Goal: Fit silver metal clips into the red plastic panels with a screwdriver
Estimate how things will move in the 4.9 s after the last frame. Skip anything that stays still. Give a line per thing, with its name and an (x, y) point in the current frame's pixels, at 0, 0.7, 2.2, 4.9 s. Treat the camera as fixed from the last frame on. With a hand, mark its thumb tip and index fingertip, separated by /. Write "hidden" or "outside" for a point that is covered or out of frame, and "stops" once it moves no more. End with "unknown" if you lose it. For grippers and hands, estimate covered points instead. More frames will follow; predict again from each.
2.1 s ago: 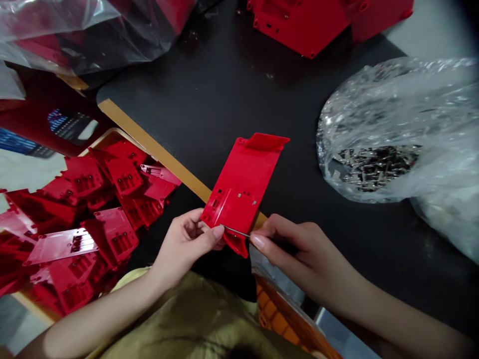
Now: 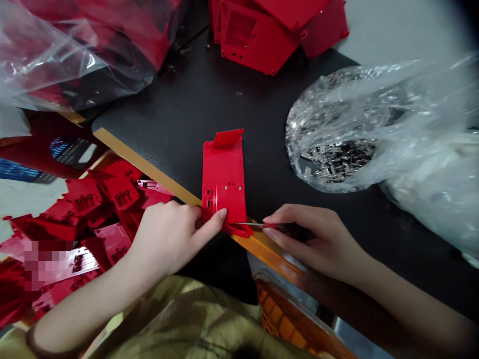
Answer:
red plastic panel: (225, 182) (230, 168) (233, 174) (226, 175)
left hand: (227, 214)/(188, 240) (235, 208)/(245, 196) (234, 218)/(240, 192) (224, 217)/(240, 220)
right hand: (269, 231)/(267, 230) (270, 227)/(268, 227) (260, 223)/(267, 229) unknown

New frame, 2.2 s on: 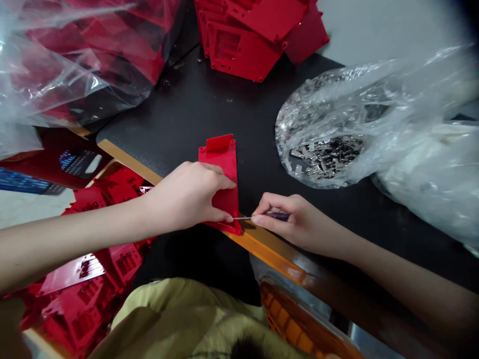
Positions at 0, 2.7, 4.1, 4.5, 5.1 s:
screwdriver with dark handle: (266, 216) hidden (209, 185) (239, 197) (231, 194)
left hand: (228, 216)/(232, 191) (218, 215)/(232, 216) (217, 219)/(230, 216) stops

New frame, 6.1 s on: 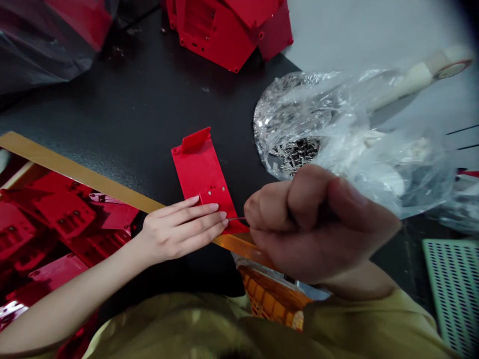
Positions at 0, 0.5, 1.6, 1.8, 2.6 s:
right hand: (316, 154)/(314, 225) (286, 160)/(312, 234) (260, 173)/(304, 226) (255, 163)/(309, 224) (259, 170)/(309, 230)

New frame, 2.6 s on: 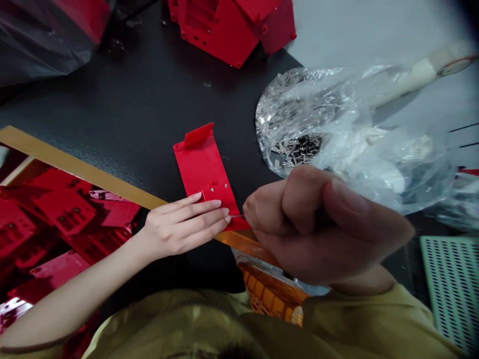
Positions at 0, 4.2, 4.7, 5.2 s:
left hand: (211, 228)/(227, 222) (209, 230)/(218, 227) stops

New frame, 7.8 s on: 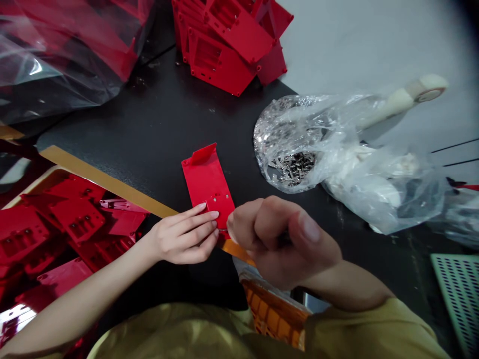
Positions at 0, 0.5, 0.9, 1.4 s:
screwdriver with dark handle: (249, 233) (285, 213) (264, 220) (263, 220)
right hand: (293, 216)/(282, 251) (357, 155)/(314, 214) (299, 172)/(293, 225) (300, 170)/(295, 226)

